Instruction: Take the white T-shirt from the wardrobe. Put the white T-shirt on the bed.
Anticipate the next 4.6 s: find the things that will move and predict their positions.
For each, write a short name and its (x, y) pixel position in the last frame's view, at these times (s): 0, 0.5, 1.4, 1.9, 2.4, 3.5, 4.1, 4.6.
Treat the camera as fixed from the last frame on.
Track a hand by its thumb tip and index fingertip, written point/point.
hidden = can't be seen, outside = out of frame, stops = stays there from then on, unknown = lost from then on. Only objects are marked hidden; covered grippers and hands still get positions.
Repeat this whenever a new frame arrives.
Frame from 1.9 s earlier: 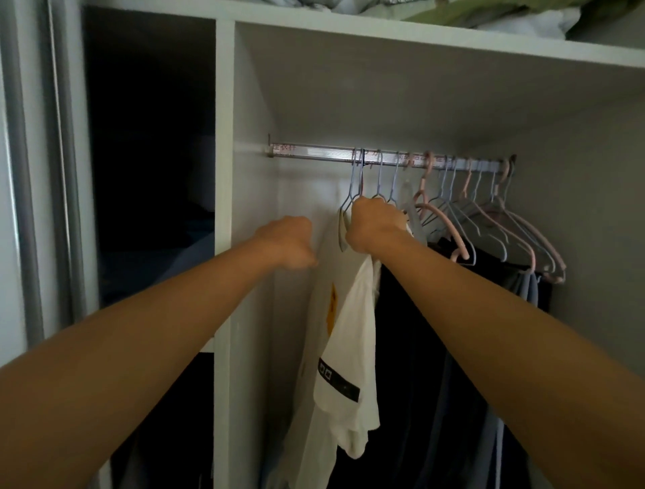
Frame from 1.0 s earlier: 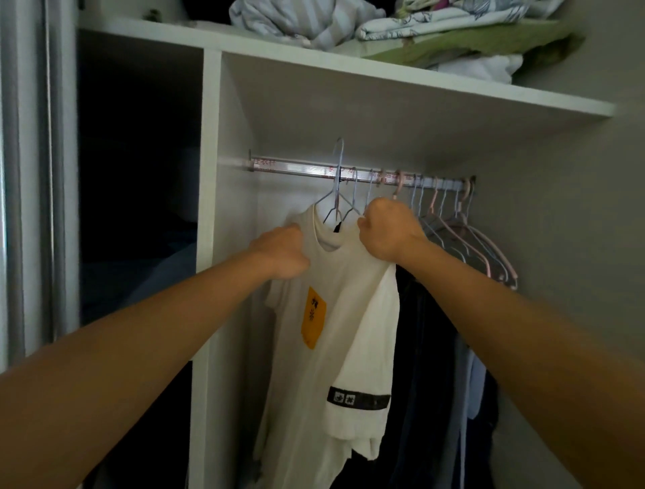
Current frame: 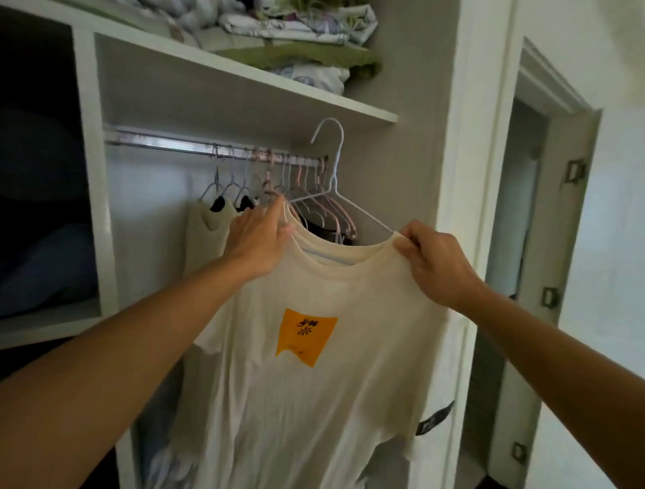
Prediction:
white T-shirt with orange patch on a hanger: (317, 373) (524, 455) hidden hidden hidden hidden hidden hidden
left hand: (289, 220)/(281, 196) (481, 245)/(479, 265) outside unknown
right hand: (397, 234)/(399, 246) outside unknown

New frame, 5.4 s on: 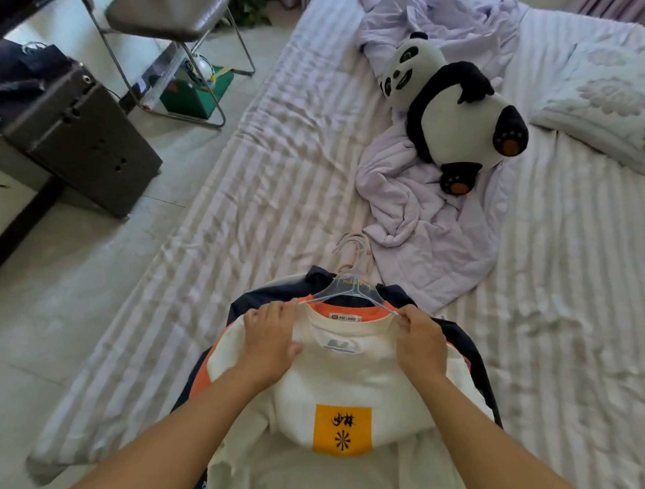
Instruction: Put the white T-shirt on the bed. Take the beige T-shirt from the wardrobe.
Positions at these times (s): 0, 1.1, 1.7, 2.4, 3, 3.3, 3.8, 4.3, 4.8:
white T-shirt with orange patch on a hanger: (343, 423) (338, 431) outside outside outside hidden hidden hidden hidden
left hand: (303, 336)/(295, 291) (304, 343)/(286, 286) outside/(98, 457) unknown
right hand: (405, 317)/(397, 323) (354, 345)/(375, 312) outside/(339, 462) unknown

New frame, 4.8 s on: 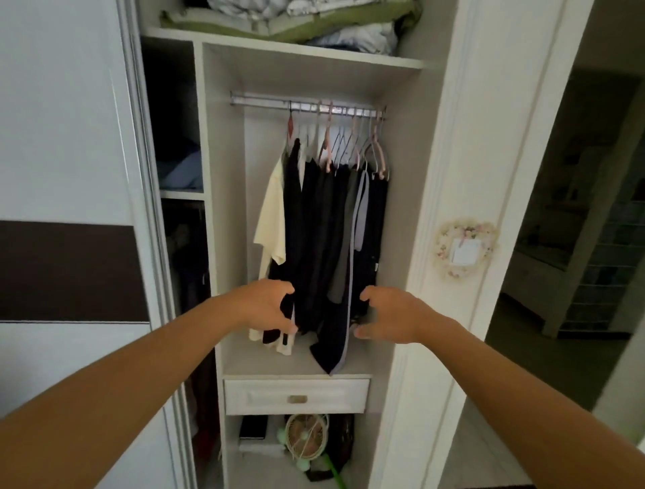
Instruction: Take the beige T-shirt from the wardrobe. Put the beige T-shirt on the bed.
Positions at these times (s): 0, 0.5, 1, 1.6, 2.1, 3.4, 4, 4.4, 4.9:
plain beige T-shirt on a hanger: (271, 227) (271, 227) (271, 227) (276, 224) (280, 221) (315, 237) (340, 292) (401, 408) outside
left hand: (297, 328)/(295, 283) (248, 268)/(245, 238) (259, 206)/(252, 184) (261, 173)/(255, 160) (256, 165)/(251, 154) (276, 158)/(278, 148) (317, 181)/(313, 191) (405, 245)/(421, 249) outside
right hand: (352, 332)/(363, 303) (279, 271)/(288, 246) (271, 196)/(275, 176) (282, 151)/(282, 145) (278, 141)/(283, 137) (349, 150)/(350, 158) (399, 200)/(395, 207) (553, 337)/(534, 336) unknown

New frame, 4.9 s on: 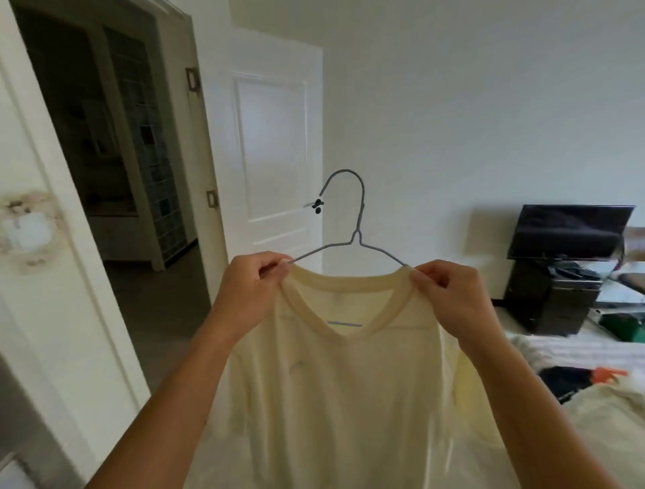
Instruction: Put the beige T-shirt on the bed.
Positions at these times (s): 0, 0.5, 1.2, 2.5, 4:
plain beige T-shirt on a hanger: (348, 393) (471, 361) (556, 352) outside outside
left hand: (287, 262)/(298, 260) (436, 273)/(450, 270) (530, 278)/(536, 277) outside outside
right hand: (410, 272)/(406, 279) (563, 301)/(563, 299) outside outside outside

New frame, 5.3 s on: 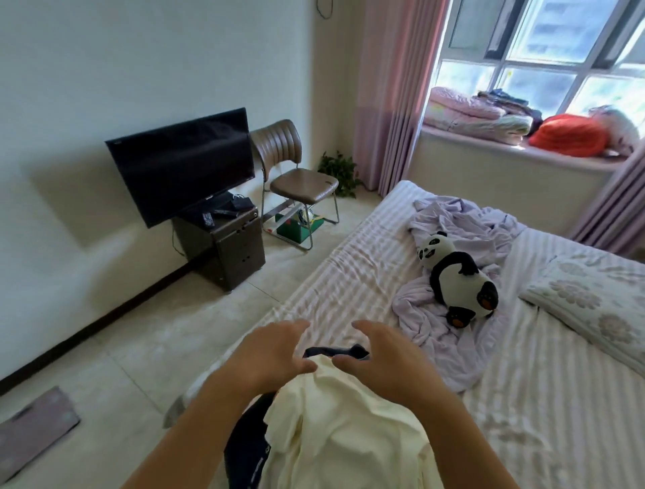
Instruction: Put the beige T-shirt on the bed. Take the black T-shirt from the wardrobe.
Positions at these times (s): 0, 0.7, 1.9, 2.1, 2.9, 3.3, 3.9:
left hand: (320, 362)/(313, 316) outside unknown
right hand: (331, 353)/(350, 313) outside/(108, 422) unknown

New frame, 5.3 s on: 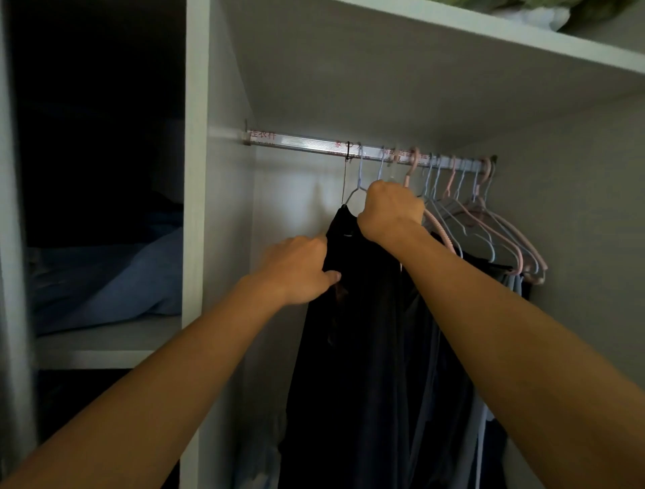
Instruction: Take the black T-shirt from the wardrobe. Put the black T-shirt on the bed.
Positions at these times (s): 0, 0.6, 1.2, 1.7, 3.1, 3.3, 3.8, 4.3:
black printed T-shirt on a hanger: (343, 353) (363, 344) (407, 389) outside hidden hidden hidden hidden
left hand: (338, 269)/(321, 243) (339, 257)/(320, 236) (391, 252)/(369, 214) (436, 287)/(433, 246) unknown
right hand: (372, 210)/(374, 200) (419, 198)/(423, 207) (535, 243)/(536, 255) outside unknown

